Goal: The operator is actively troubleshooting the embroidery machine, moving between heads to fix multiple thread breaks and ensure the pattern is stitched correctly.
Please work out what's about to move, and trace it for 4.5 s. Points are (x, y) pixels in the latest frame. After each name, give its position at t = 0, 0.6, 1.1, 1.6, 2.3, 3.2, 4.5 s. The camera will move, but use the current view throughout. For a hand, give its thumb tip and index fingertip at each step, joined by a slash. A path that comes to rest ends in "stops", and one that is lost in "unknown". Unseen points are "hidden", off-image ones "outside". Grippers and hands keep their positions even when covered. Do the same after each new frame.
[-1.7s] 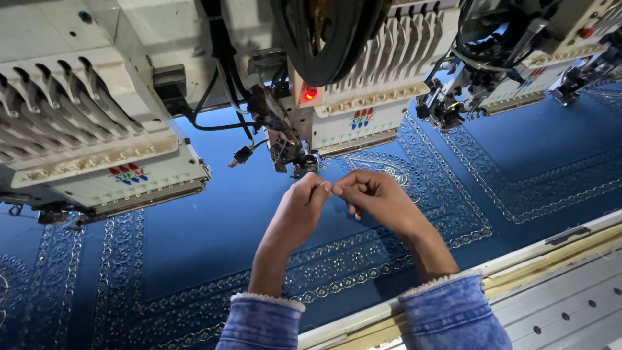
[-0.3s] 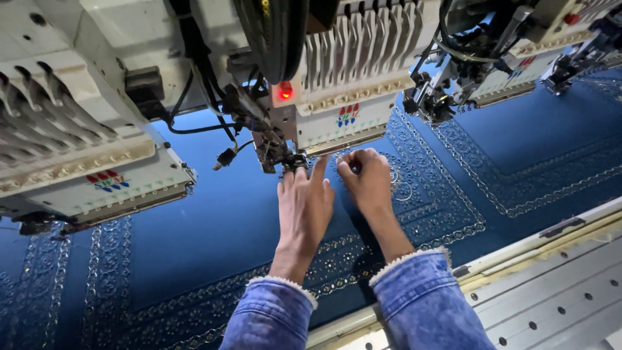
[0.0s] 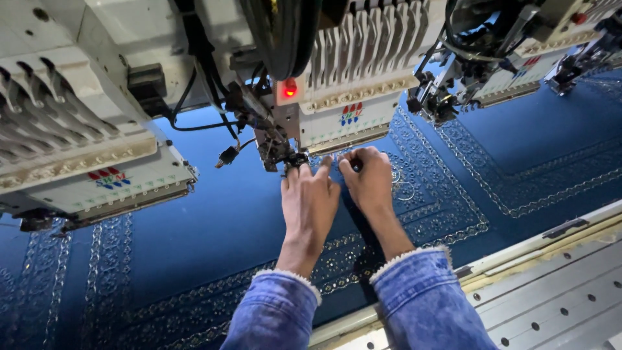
thin white embroidery thread: (340, 158) (336, 161) (337, 160) (338, 159) (338, 158) (332, 160) (344, 173)
left hand: (330, 182)/(330, 162) (327, 182)/(322, 163) (326, 183)/(324, 165) (325, 182)/(323, 163) (329, 181)/(324, 164) (325, 169)/(325, 163) (340, 189)/(346, 189)
right hand: (340, 161)/(347, 165) (336, 164)/(345, 168) (338, 163)/(344, 166) (338, 161)/(344, 162) (336, 160)/(342, 162) (336, 163)/(336, 157) (338, 163)/(340, 165)

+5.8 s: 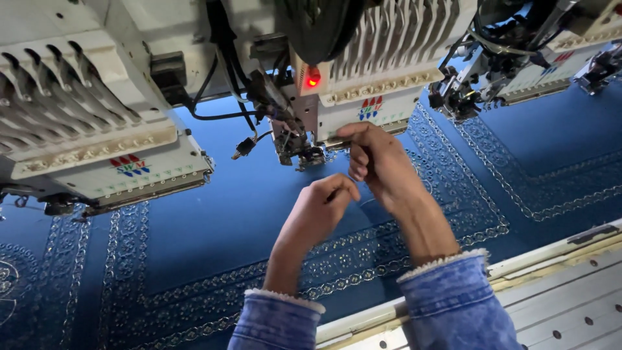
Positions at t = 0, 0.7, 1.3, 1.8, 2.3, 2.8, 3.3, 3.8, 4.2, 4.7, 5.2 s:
thin white embroidery thread: (350, 170) (391, 176) hidden hidden hidden hidden hidden hidden hidden hidden hidden
left hand: (348, 197)/(360, 197) (330, 211)/(325, 189) (340, 265)/(338, 228) (320, 300)/(350, 295) unknown
right hand: (356, 135)/(339, 129) (400, 150)/(387, 138) (384, 229)/(363, 211) (405, 349)/(384, 287) unknown

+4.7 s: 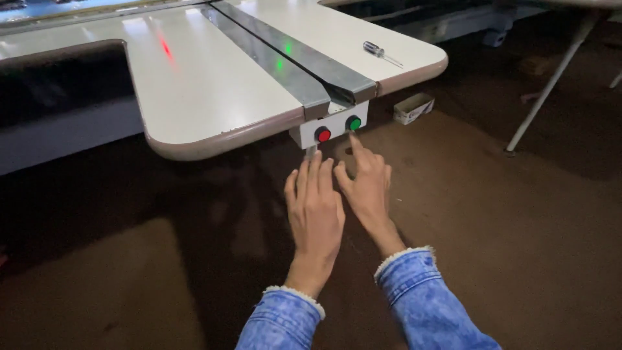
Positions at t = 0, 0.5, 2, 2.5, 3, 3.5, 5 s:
left hand: (327, 189)/(330, 160) (329, 175)/(330, 148) outside (4, 24)/(1, 19) (99, 54)/(98, 53) (124, 61)/(119, 56) (70, 80)/(64, 77)
right hand: (341, 165)/(351, 137) (360, 166)/(361, 142) outside (13, 25)/(18, 24) (102, 50)/(105, 48) (131, 66)/(132, 61) (67, 76)/(70, 77)

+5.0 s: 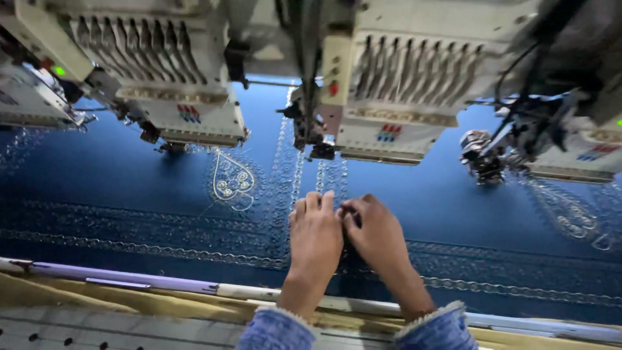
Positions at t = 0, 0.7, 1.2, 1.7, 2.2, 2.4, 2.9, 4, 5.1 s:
thin white embroidery thread: hidden (354, 172) (356, 179) (349, 170) (359, 178) (355, 172) (352, 167) (341, 170) (277, 191)
left hand: (341, 215)/(331, 198) (344, 180)/(347, 178) (346, 171)/(356, 179) (334, 169)/(338, 168) (354, 196)/(360, 190) (349, 188)/(353, 184) (335, 174)/(337, 173) (323, 195)/(324, 189) (176, 215)/(169, 212)
right hand: (345, 217)/(343, 207) (363, 157)/(361, 165) (355, 189)/(355, 189) (366, 174)/(363, 175) (362, 171)/(367, 177) (356, 169)/(365, 177) (365, 170)/(366, 163) (365, 185)/(368, 161) (341, 174)/(339, 166)

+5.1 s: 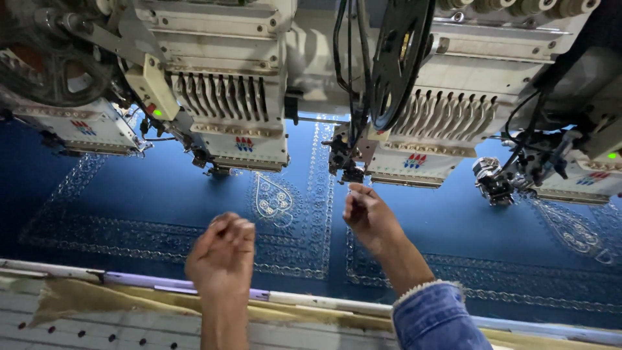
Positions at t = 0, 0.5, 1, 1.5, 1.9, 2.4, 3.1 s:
thin white embroidery thread: (301, 209) (325, 224) (321, 197) (342, 214) (338, 186) (319, 193) (316, 215)
left hand: (219, 229)/(213, 226) (320, 209)/(332, 203) (268, 211)/(262, 212) (340, 206)/(351, 211) (328, 195)/(333, 197) (304, 214)/(297, 203) (239, 252)/(227, 257)
right hand: (355, 195)/(352, 188) (322, 264)/(313, 263) (362, 184)/(355, 183) (343, 254)/(337, 259) (421, 133)/(412, 129) (418, 115)/(419, 122) (365, 200)/(355, 191)

